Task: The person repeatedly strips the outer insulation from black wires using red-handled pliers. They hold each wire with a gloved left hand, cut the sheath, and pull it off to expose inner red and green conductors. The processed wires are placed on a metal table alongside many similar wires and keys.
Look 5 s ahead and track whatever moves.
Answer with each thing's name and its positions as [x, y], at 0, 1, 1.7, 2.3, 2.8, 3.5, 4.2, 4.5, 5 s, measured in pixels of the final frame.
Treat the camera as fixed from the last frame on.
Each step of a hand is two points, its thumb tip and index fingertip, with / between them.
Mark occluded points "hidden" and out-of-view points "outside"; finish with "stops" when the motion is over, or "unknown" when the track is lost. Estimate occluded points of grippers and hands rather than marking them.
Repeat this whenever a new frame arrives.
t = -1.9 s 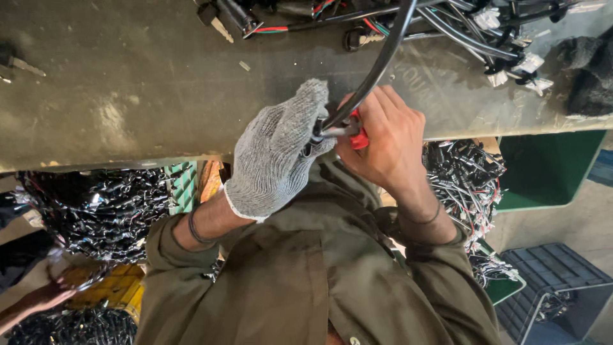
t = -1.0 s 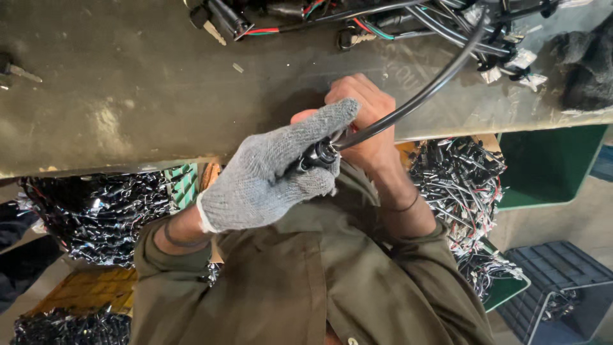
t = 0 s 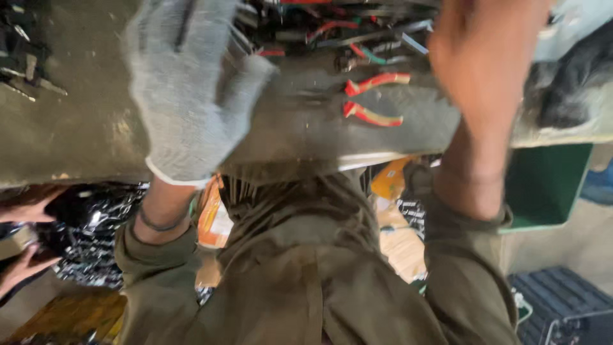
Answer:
red-handled pliers: [352, 100] [352, 100] [352, 100] [352, 100] [352, 100] [352, 100] [352, 100] [349, 99] [370, 133]
key switch with black cable: hidden [292, 143] [415, 182] [285, 116] [268, 132] [295, 114] [327, 81] [274, 70] [364, 112]
left hand: [264, 74]/outside [231, 106]/[250, 86] [378, 205]/[375, 188] [325, 122]/[315, 98] [339, 136]/[325, 109] [331, 155]/[342, 127] [330, 140]/[339, 103] [284, 115]/[293, 92] [318, 145]/[333, 107]
right hand: [470, 34]/[462, 31] [303, 151]/[306, 137] [545, 130]/outside [334, 130]/[343, 104] [347, 133]/[346, 104] [341, 142]/[334, 133] [346, 128]/[354, 101] [332, 134]/[360, 82] [354, 130]/[354, 109]

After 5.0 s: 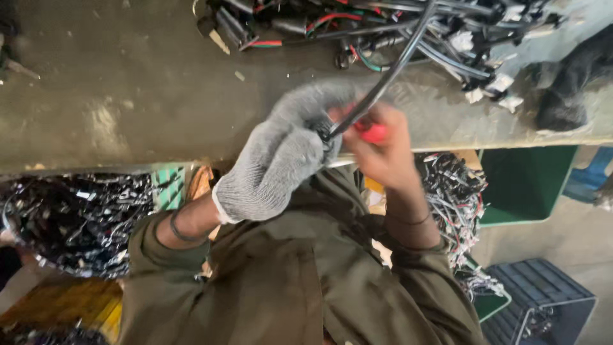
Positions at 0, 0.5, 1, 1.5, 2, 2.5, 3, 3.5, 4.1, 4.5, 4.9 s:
red-handled pliers: [367, 128] [345, 122] [343, 129] [335, 134] [332, 111] [351, 92] stops
key switch with black cable: [362, 107] [350, 118] [347, 98] [344, 103] [307, 90] hidden hidden hidden hidden hidden hidden
key switch with black cable: hidden hidden hidden hidden hidden hidden [329, 102] [304, 132] [406, 177] [415, 180] [282, 74]
left hand: [314, 140]/[330, 101] [318, 172]/[314, 96] [312, 140]/[310, 95] [319, 163]/[315, 94] [289, 136]/[267, 79] [227, 79]/[194, 21] [312, 141]/[313, 122] [284, 106]/[301, 78] [402, 222]/[396, 145] [371, 186]/[373, 170] [311, 114]/[314, 100]
right hand: [350, 123]/[350, 103] [314, 116]/[344, 105] [342, 132]/[351, 120] [314, 127]/[335, 121] [318, 116]/[338, 93] [383, 18]/outside [392, 87]/[413, 65] [297, 172]/[293, 163] [538, 134]/[558, 117] outside [333, 128]/[329, 110]

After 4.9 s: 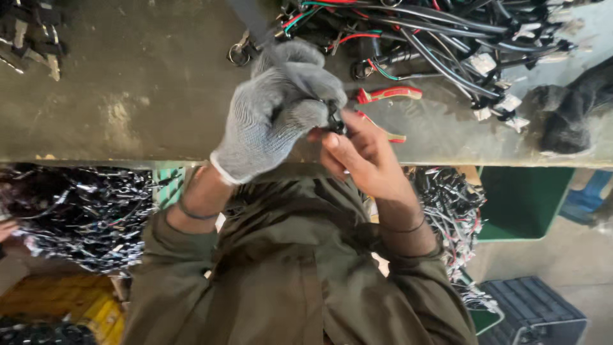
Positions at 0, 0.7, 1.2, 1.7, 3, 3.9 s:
red-handled pliers: [364, 103] [364, 103] [364, 103] [364, 103] [369, 131] [351, 134]
key switch with black cable: [295, 81] [269, 121] [294, 97] [298, 107] [361, 109] [363, 113]
left hand: [324, 122]/[328, 109] [332, 140]/[319, 102] [333, 128]/[333, 101] [331, 169]/[345, 141] [309, 139]/[324, 101] [338, 157]/[324, 92]
right hand: [340, 136]/[337, 118] [338, 136]/[344, 106] [340, 129]/[332, 117] [333, 150]/[325, 145] [343, 127]/[351, 113] [340, 137]/[346, 118]

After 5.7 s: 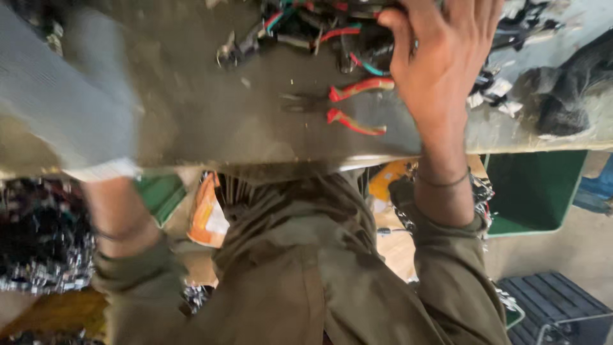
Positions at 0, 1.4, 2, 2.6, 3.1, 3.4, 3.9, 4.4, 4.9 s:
key switch with black cable: hidden [292, 129] [412, 184] [340, 124] [264, 118] [272, 118] [299, 92] [292, 92] [319, 75]
left hand: [109, 41]/outside [226, 99]/[241, 69] [396, 224]/[396, 169] [303, 137]/[330, 145] [315, 138]/[302, 117] [332, 140]/[326, 117] [324, 122]/[308, 72] [327, 140]/[338, 103] [341, 136]/[345, 122]
right hand: [401, 23]/[409, 9] [308, 153]/[311, 139] [488, 152]/[533, 109] [500, 53]/[490, 21] [333, 124]/[329, 90] [344, 133]/[341, 103] [337, 126]/[330, 103] [328, 127]/[316, 115] [346, 132]/[340, 103]

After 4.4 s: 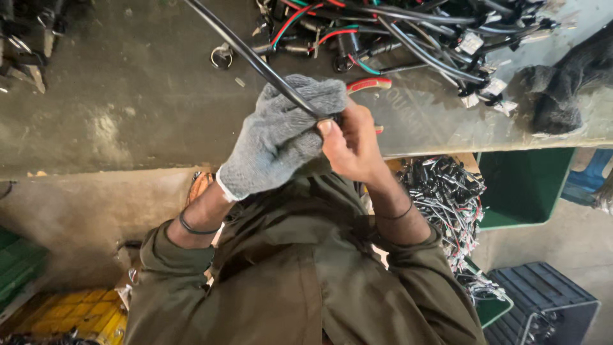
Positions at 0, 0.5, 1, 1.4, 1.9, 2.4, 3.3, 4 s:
red-handled pliers: [358, 89] [358, 89] [339, 103] [357, 129] [342, 120] [343, 134] [340, 138] [343, 100]
key switch with black cable: [287, 91] [314, 73] [313, 58] [355, 98] [354, 109] [347, 102] [359, 123] hidden
left hand: [323, 140]/[334, 103] [337, 136]/[342, 122] [304, 114]/[313, 98] [311, 131]/[324, 91] [311, 167]/[319, 100] [310, 146]/[304, 98] [318, 169]/[319, 104] [275, 68]/[252, 1]
right hand: [324, 126]/[311, 114] [341, 130]/[335, 101] [323, 124]/[350, 87] [336, 134]/[336, 102] [307, 108]/[342, 103] [338, 134]/[347, 112] [319, 142]/[332, 118] unknown

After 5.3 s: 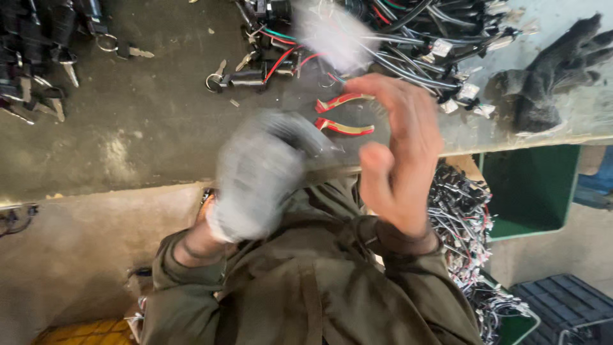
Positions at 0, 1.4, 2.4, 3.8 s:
red-handled pliers: [327, 114] [327, 114] [327, 114] [337, 129]
key switch with black cable: [302, 129] [252, 143] [300, 103] [331, 110]
left hand: [301, 168]/[313, 165] [315, 146]/[300, 129] [325, 168]/[334, 131] [296, 151]/[311, 119]
right hand: [341, 157]/[347, 131] [333, 142]/[327, 114] [330, 152]/[309, 140] [320, 138]/[326, 118]

